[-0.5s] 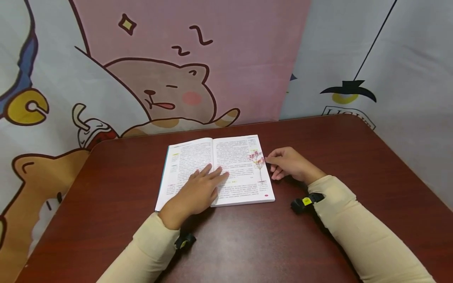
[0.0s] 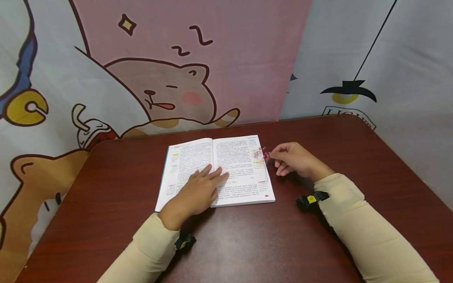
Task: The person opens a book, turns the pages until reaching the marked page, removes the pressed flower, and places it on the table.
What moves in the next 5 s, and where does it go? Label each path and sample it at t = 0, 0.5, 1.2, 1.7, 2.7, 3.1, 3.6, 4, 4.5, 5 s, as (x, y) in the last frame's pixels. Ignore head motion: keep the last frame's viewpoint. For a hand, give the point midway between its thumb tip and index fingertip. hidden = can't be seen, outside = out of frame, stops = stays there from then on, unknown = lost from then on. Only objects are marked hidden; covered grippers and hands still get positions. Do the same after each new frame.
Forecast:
pink pressed flower sprig: (263, 158) (271, 156) (275, 158) stops
right hand: (275, 157) (284, 153) (287, 156) (289, 160) (286, 157) (279, 160) (273, 177) (272, 184) stops

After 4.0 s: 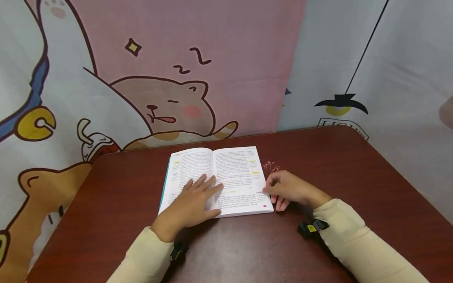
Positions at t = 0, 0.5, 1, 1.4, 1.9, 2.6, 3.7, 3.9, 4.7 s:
paperback book with white and teal cover: (214, 182) (214, 182) (215, 181) (214, 180) (215, 179) (216, 179) (233, 175) (236, 176) (239, 175)
left hand: (227, 198) (216, 201) (206, 200) (196, 194) (191, 188) (198, 177) (241, 170) (247, 173) (263, 189)
right hand: (269, 192) (269, 195) (269, 196) (269, 195) (270, 195) (269, 195) (280, 181) (281, 177) (290, 171)

